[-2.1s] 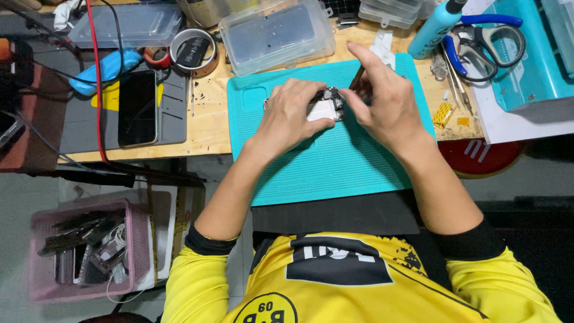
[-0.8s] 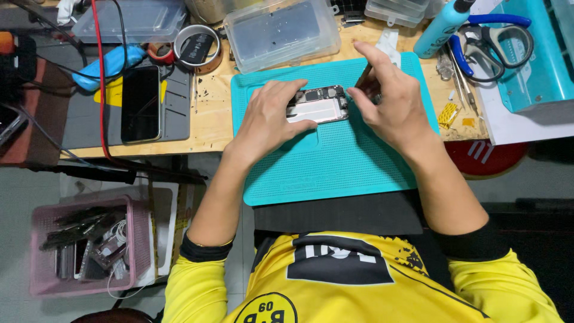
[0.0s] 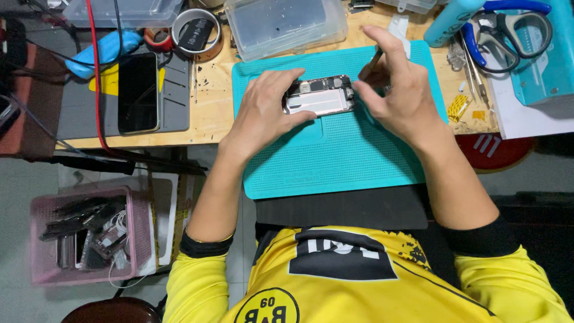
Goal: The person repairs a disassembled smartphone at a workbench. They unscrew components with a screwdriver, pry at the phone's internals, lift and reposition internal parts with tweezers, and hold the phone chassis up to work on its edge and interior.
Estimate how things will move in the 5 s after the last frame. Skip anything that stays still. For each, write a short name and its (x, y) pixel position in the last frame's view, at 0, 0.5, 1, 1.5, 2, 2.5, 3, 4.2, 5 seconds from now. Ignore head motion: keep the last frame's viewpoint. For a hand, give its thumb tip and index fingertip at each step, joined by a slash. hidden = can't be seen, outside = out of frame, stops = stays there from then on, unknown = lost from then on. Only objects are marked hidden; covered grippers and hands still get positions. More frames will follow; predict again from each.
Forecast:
brown precision screwdriver: (372, 65) (331, 12) (352, 40) (370, 63) (366, 61) (359, 54) stops
open smartphone chassis: (314, 97) (318, 98) (318, 98) (327, 97) stops
left hand: (311, 118)/(300, 70) (280, 97)/(261, 67) (303, 104)/(287, 68) (342, 114)/(339, 66) (341, 114)/(337, 64) (342, 112)/(338, 68) (342, 112)/(337, 68) (342, 112)/(337, 70) (341, 112)/(337, 79)
right hand: (356, 86)/(369, 29) outside/(331, 1) unknown

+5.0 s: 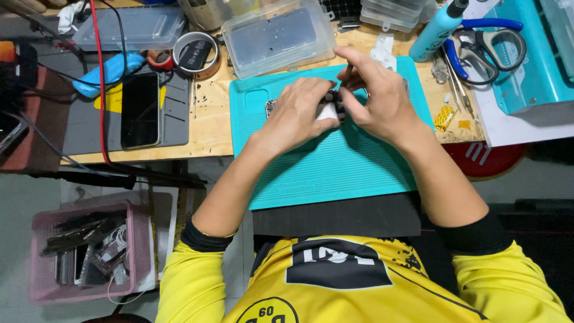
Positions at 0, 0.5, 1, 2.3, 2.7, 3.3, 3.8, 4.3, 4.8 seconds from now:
left hand: (335, 124)/(330, 93) (334, 127)/(332, 90) (334, 127)/(332, 85) (334, 126)/(331, 87) (335, 127)/(332, 87) (335, 127)/(331, 85) (333, 126)/(330, 83) (320, 117)/(314, 81) (315, 115)/(306, 80)
right hand: (337, 87)/(337, 44) (336, 86)/(337, 40) (337, 87)/(338, 38) (335, 86)/(337, 38) (337, 86)/(340, 38) (336, 84)/(342, 36) (338, 86)/(343, 36) (340, 87)/(346, 37) (343, 87)/(354, 39)

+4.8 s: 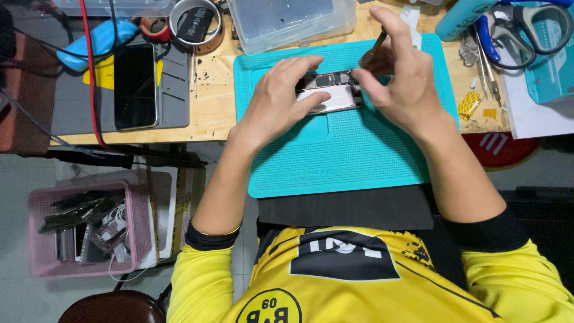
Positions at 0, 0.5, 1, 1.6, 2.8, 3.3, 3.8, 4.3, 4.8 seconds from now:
brown precision screwdriver: (376, 47) (375, 32) (373, 16) (386, 64) (367, 58) stops
open smartphone chassis: (323, 92) (322, 93) (322, 93) (335, 93) (330, 94) stops
left hand: (325, 97)/(318, 58) (280, 92)/(266, 59) (303, 96)/(292, 64) (344, 111)/(347, 63) (345, 110)/(343, 69) (344, 110)/(342, 70) stops

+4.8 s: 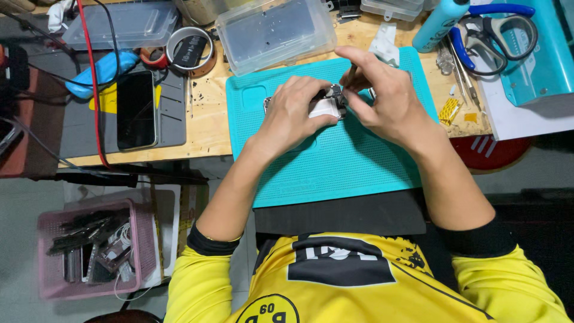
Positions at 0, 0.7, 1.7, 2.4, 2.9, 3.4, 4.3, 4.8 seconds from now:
left hand: (334, 121)/(328, 87) (334, 121)/(328, 89) (335, 121)/(328, 90) (336, 119)/(330, 89) (335, 121)/(328, 89) (334, 121)/(327, 89) (314, 122)/(305, 78) (281, 118)/(265, 84)
right hand: (343, 91)/(342, 47) (340, 88)/(343, 42) (339, 90)/(341, 44) (343, 89)/(344, 45) (341, 89)/(342, 43) (339, 90)/(340, 44) (346, 90)/(351, 40) unknown

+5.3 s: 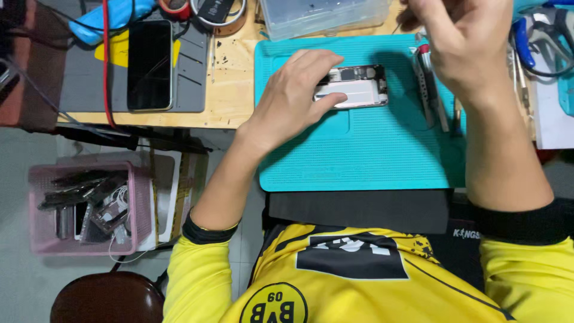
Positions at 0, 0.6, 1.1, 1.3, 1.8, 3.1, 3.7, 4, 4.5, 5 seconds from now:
brown precision screwdriver: hidden (415, 59) (412, 61) (412, 60) (425, 57) (435, 53) (407, 52) (404, 52) (390, 41) (387, 47)
open smartphone chassis: (350, 87) (332, 86) (330, 87) (330, 87) (332, 87) (353, 85) stops
left hand: (340, 98)/(338, 61) (369, 96)/(364, 89) (367, 91)/(363, 86) (368, 89)/(362, 86) (368, 72)/(361, 69) (360, 109)/(371, 51) (362, 109)/(363, 56) (364, 109)/(364, 57) (363, 107)/(360, 65) (364, 102)/(367, 61)

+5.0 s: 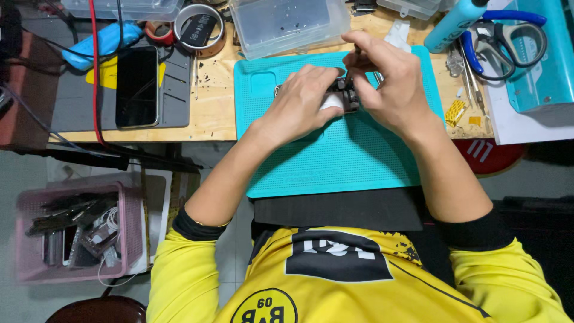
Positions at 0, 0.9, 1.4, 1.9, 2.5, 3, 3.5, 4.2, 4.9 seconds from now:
left hand: (340, 111)/(339, 75) (338, 114)/(336, 80) (337, 115)/(334, 81) (336, 115)/(333, 82) (337, 116)/(336, 70) (338, 114)/(337, 84) (342, 118)/(344, 102) (342, 117)/(345, 101) (312, 98)/(312, 77)
right hand: (351, 67)/(352, 36) (345, 71)/(346, 33) (344, 76)/(349, 30) (343, 76)/(349, 29) (345, 77)/(352, 27) (348, 76)/(355, 29) (348, 77)/(357, 29) (350, 80)/(361, 25) unknown

